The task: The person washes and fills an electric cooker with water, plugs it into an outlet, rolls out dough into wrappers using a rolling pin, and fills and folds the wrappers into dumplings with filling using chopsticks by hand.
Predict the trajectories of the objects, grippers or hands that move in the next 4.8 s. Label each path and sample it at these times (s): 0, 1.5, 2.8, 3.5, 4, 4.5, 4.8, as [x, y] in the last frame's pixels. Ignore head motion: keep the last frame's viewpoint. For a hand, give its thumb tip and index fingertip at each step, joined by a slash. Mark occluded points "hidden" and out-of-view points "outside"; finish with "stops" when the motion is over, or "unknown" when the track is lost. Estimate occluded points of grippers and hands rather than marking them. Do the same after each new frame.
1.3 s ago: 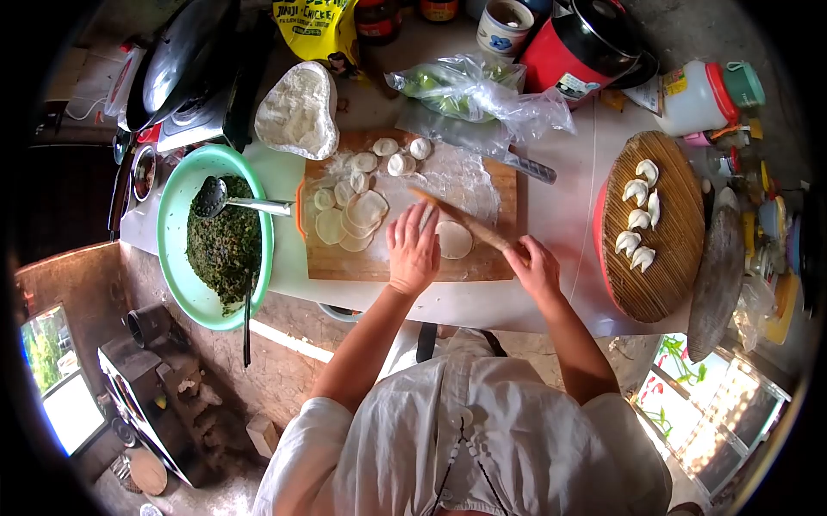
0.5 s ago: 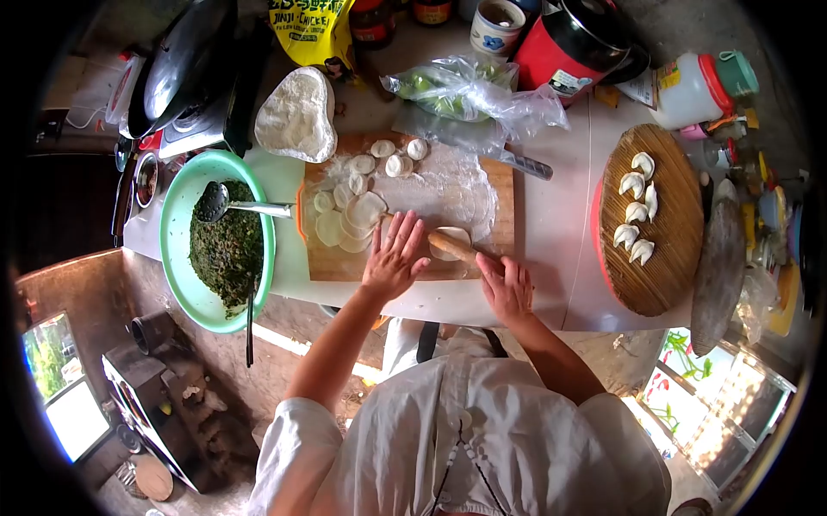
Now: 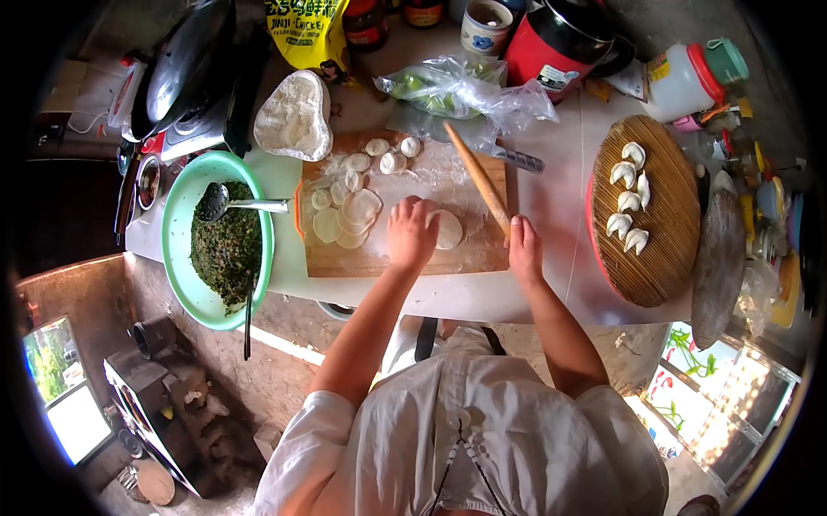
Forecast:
wooden rolling pin: [481, 181] [440, 231] [463, 174] stops
round dough wrapper: [443, 230] [430, 242] [268, 369] [148, 323] [169, 322] [170, 316] [173, 323]
pair of black chopsticks: [248, 313] [248, 313] [248, 313] [218, 307] [241, 290] [246, 282] [244, 284]
left hand: [434, 218]/[426, 201] [405, 238]/[387, 209] [252, 346]/[265, 341] [139, 321]/[147, 309] [163, 318]/[163, 312] [164, 320]/[170, 304] [169, 327]/[172, 311]
right hand: [510, 220]/[511, 216] [479, 235]/[466, 213] [256, 337]/[259, 330] [199, 309]/[202, 308] [217, 289]/[224, 286] [220, 278]/[229, 275] [220, 282]/[228, 283]

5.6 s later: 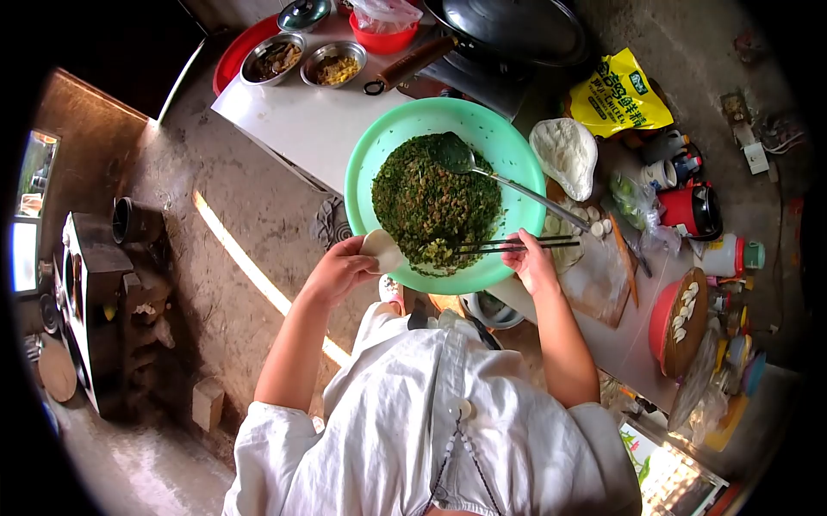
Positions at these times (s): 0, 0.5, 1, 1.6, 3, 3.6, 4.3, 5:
round dough wrapper: [381, 252] [449, 228] [445, 228] [406, 228] [451, 228] [451, 244] [415, 242] [427, 247]
pair of black chopsticks: [518, 245] [524, 281] [531, 297] [502, 253] [516, 302] [547, 263] [530, 267] [545, 264]
left hand: [376, 259]/[382, 240] [442, 238]/[448, 216] [433, 238]/[447, 215] [397, 238]/[409, 215] [436, 240]/[457, 215] [430, 242]/[458, 228] [397, 238]/[417, 225] [405, 236]/[429, 227]
right hand: [523, 229]/[510, 237] [528, 269]/[519, 266] [543, 294]/[533, 286] [504, 238]/[494, 244] [522, 309]/[520, 297] [604, 242]/[583, 249] [544, 248]/[532, 255] [591, 250]/[568, 254]

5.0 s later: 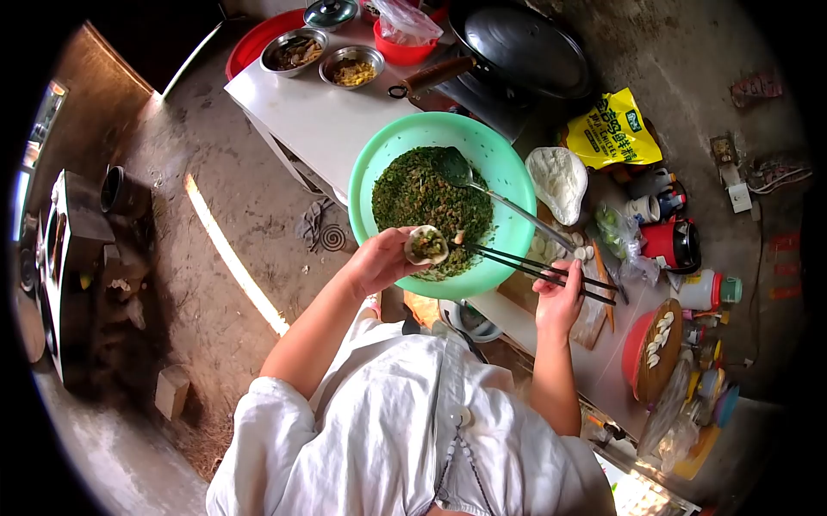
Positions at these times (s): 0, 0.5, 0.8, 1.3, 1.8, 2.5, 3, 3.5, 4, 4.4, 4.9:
round dough wrapper: [426, 246] [448, 249] [449, 251] [451, 254] [454, 255] [430, 233] [437, 231] [437, 230] [451, 247] [456, 257] [420, 241]
pair of black chopsticks: [538, 270] [540, 269] [538, 260] [525, 264] [523, 264] [556, 274] [547, 276] [565, 286] [533, 260] [519, 261] [536, 262]
left hand: [407, 233]/[429, 229] [428, 234]/[458, 233] [428, 232]/[456, 235] [431, 233]/[460, 237] [437, 235]/[466, 239] [406, 217]/[438, 215] [414, 215]/[446, 212] [416, 216]/[447, 214] [424, 229]/[462, 227] [428, 238]/[466, 236] [398, 225]/[429, 222]
right hand: [578, 263]/[557, 266] [591, 259]/[567, 264] [587, 254]/[569, 258] [566, 253]/[555, 260] [568, 250]/[552, 258] [600, 260]/[578, 266] [592, 262]/[567, 268] [602, 272]/[577, 278] [584, 245]/[569, 255] [561, 246]/[550, 256] [571, 253]/[554, 261]

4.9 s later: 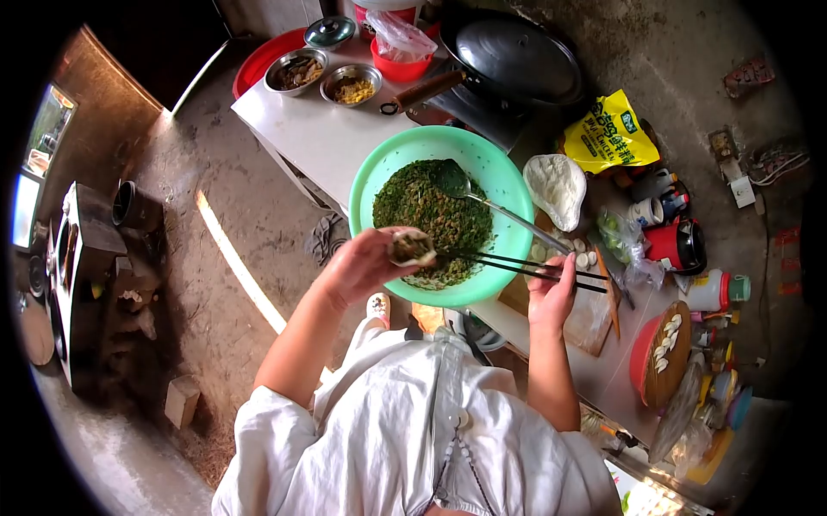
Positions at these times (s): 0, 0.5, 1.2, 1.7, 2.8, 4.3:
round dough wrapper: [411, 249] [401, 244] [455, 273] [459, 268] [469, 281] hidden
pair of black chopsticks: [530, 267] [461, 321] [473, 330] stops
left hand: [389, 234]/[420, 231] [373, 229]/[406, 225] [458, 300]/[470, 256] [447, 267]/[468, 248] [460, 287]/[478, 253] [473, 326]/[504, 256]
right hand: [563, 256]/[546, 265] [459, 303]/[451, 287] [475, 279]/[482, 274] [505, 268]/[495, 261] [490, 290]/[496, 272] [487, 312]/[496, 304]

